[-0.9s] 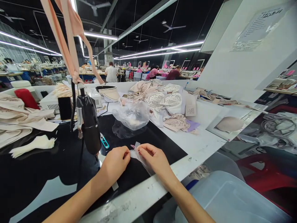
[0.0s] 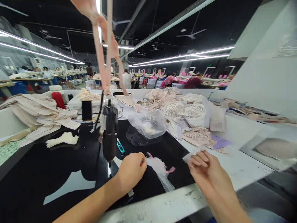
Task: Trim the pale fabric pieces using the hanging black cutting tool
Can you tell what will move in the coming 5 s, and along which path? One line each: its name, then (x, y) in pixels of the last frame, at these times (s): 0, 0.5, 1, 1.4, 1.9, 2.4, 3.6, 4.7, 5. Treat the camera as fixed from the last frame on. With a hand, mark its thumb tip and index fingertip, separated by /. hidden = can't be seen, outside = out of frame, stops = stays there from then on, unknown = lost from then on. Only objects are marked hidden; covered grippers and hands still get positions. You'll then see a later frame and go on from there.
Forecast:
translucent pale fabric piece: (192, 156) (167, 149) (162, 156) (145, 172) (102, 180) (75, 178) (70, 178) (62, 203) (66, 200)
left hand: (148, 163)/(144, 163) (139, 165)/(144, 162) (147, 163)/(153, 150) (144, 169)/(145, 169) (104, 170)/(104, 175) (68, 165)/(68, 173) (58, 166)/(55, 184) (47, 181)/(49, 193) (54, 202)/(50, 210)
right hand: (196, 149)/(208, 157) (177, 141)/(185, 147) (169, 149)/(171, 155) (145, 163)/(146, 173) (99, 187)/(99, 174) (83, 180)/(86, 189) (82, 167)/(96, 178) (76, 188)/(79, 193) (72, 183)/(69, 193)

